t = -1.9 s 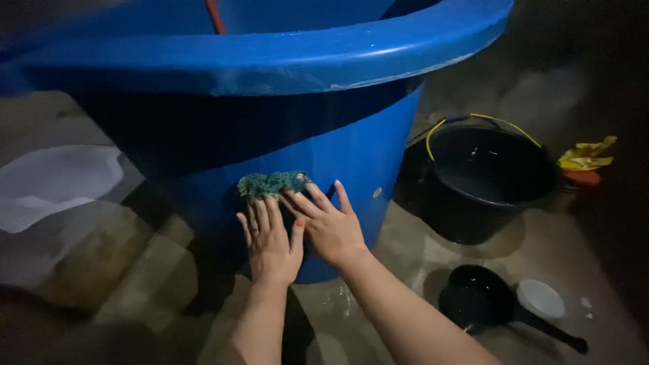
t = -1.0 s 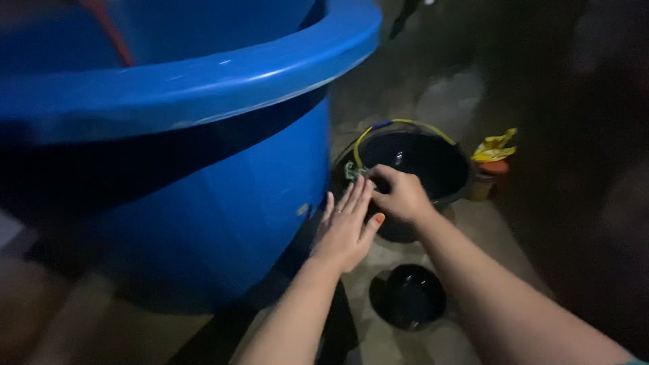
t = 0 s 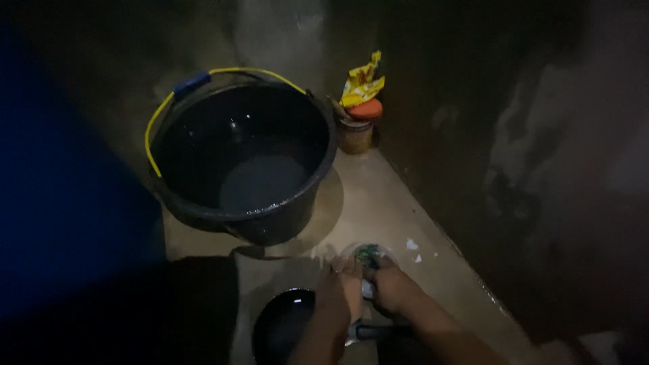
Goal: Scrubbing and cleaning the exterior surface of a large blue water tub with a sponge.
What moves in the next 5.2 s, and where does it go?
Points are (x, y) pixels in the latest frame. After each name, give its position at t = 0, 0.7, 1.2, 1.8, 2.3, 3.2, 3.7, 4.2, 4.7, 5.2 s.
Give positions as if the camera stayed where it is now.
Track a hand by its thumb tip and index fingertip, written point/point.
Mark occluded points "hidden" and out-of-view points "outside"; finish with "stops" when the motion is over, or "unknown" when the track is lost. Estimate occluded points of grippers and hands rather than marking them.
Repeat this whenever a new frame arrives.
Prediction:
green scrubbing sponge: (368, 260) (382, 252) (390, 242) (418, 231) (296, 204) outside outside outside outside outside
left hand: (349, 308)/(353, 268) (387, 252)/(375, 243) (387, 251)/(386, 246) (389, 237)/(391, 230) (195, 261)/(194, 249) outside unknown
right hand: (377, 294)/(365, 275) (384, 233)/(383, 236) (401, 230)/(394, 230) (448, 226)/(440, 218) (288, 180)/(283, 186) outside outside outside outside outside

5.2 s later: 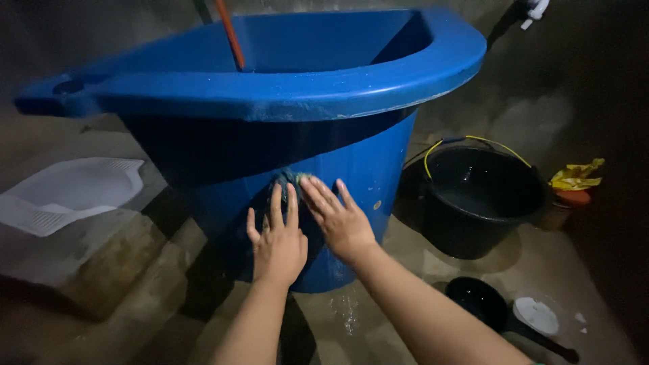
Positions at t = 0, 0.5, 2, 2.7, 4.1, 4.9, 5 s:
green scrubbing sponge: (290, 180) (287, 200) (334, 211) (337, 175) (279, 227) (267, 201) (277, 221)
left hand: (300, 233)/(290, 186) (296, 258)/(285, 208) (338, 254)/(333, 215) (331, 218)/(337, 180) (293, 271)/(277, 232) (274, 245)/(265, 206) (278, 265)/(275, 222)
right hand: (320, 220)/(306, 191) (324, 231)/(298, 206) (357, 251)/(347, 214) (345, 220)/(352, 173) (327, 265)/(297, 236) (313, 228)/(287, 207) (325, 246)/(297, 227)

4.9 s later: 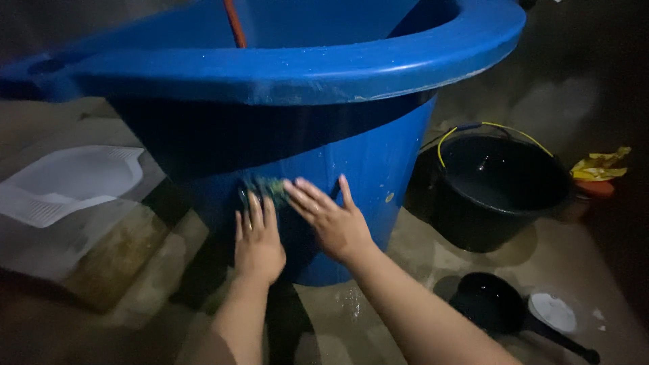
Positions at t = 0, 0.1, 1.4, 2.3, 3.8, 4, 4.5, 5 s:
green scrubbing sponge: (266, 190) (277, 212) (322, 208) (349, 180) (318, 223) (300, 184) (286, 171) (312, 192)
left hand: (273, 236)/(264, 195) (278, 258)/(275, 212) (311, 253)/(318, 210) (323, 230)/(345, 185) (302, 281)/(306, 226) (298, 238)/(288, 188) (291, 223)/(272, 171) (304, 239)/(302, 192)
right hand: (315, 219)/(288, 197) (328, 238)/(298, 218) (361, 248)/(341, 214) (360, 233)/(349, 192) (355, 262)/(318, 230) (332, 231)/(298, 197) (317, 213)/(288, 180) (347, 245)/(316, 209)

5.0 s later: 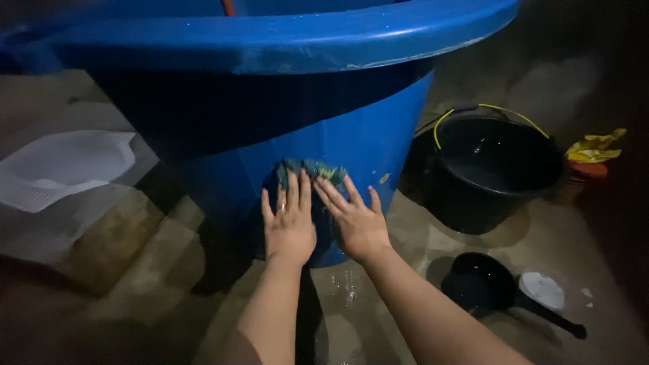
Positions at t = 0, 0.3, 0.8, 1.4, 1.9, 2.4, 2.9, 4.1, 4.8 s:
green scrubbing sponge: (310, 171) (322, 121) (322, 166) (314, 176) (309, 174) (312, 180) (322, 119) (377, 90) (349, 156)
left hand: (302, 218)/(300, 172) (315, 170)/(303, 117) (305, 210)/(311, 163) (308, 225)/(313, 175) (299, 222)/(310, 177) (302, 238)/(308, 188) (313, 173)/(310, 121) (358, 156)/(371, 96) (331, 205)/(341, 161)
right hand: (344, 224)/(314, 189) (333, 178)/(322, 128) (344, 215)/(327, 176) (341, 191)/(343, 180) (340, 208)/(331, 179) (343, 215)/(319, 179) (331, 167)/(328, 117) (366, 145)/(391, 87) (335, 206)/(356, 154)

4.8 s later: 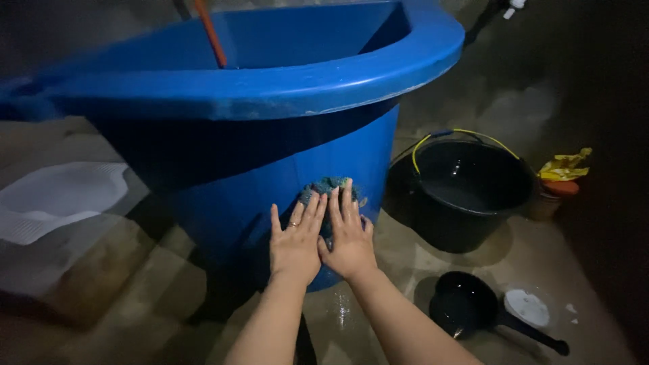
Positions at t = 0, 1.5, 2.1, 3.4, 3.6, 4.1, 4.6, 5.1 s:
green scrubbing sponge: (331, 191) (210, 188) (197, 181) (167, 188) (187, 193) (247, 183) (371, 161) (411, 143)
left hand: (315, 239)/(323, 196) (223, 234)/(209, 194) (203, 227)/(185, 189) (203, 239)/(177, 201) (222, 239)/(193, 198) (269, 230)/(245, 188) (356, 206)/(365, 169) (398, 184)/(413, 153)
right hand: (320, 240)/(337, 189) (243, 216)/(214, 188) (226, 213)/(208, 190) (212, 218)/(187, 199) (232, 219)/(206, 200) (285, 216)/(257, 191) (362, 208)/(375, 168) (394, 181)/(406, 148)

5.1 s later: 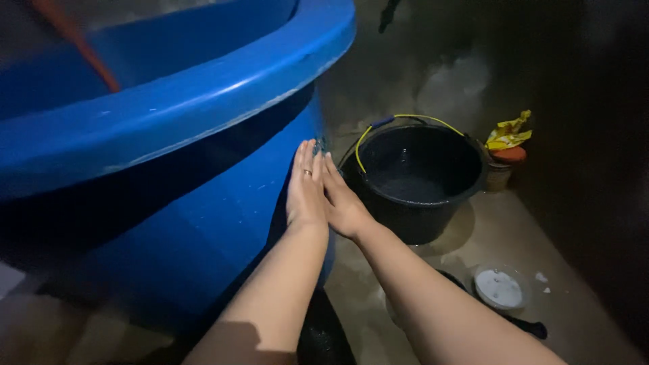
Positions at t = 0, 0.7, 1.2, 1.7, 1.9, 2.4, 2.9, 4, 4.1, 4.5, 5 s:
green scrubbing sponge: (320, 147) (325, 133) (279, 174) (114, 249) (102, 249) (198, 288) (137, 221) (220, 233) (209, 210) (193, 159) (217, 244)
left hand: (318, 195)/(327, 157) (326, 188)/(330, 151) (257, 231)/(271, 179) (148, 302)/(112, 254) (144, 282)/(91, 243) (215, 354)/(187, 294) (168, 266)/(127, 222) (224, 290)/(208, 241) (215, 264)/(201, 214) (184, 226)/(164, 172) (213, 303)/(213, 249)
right hand: (310, 194)/(317, 154) (320, 172)/(320, 146) (286, 235)/(279, 175) (152, 290)/(121, 251) (143, 284)/(107, 247) (237, 318)/(213, 290) (176, 254)/(136, 216) (241, 284)/(229, 236) (234, 259)/(216, 210) (200, 221)/(181, 169) (244, 283)/(224, 243)

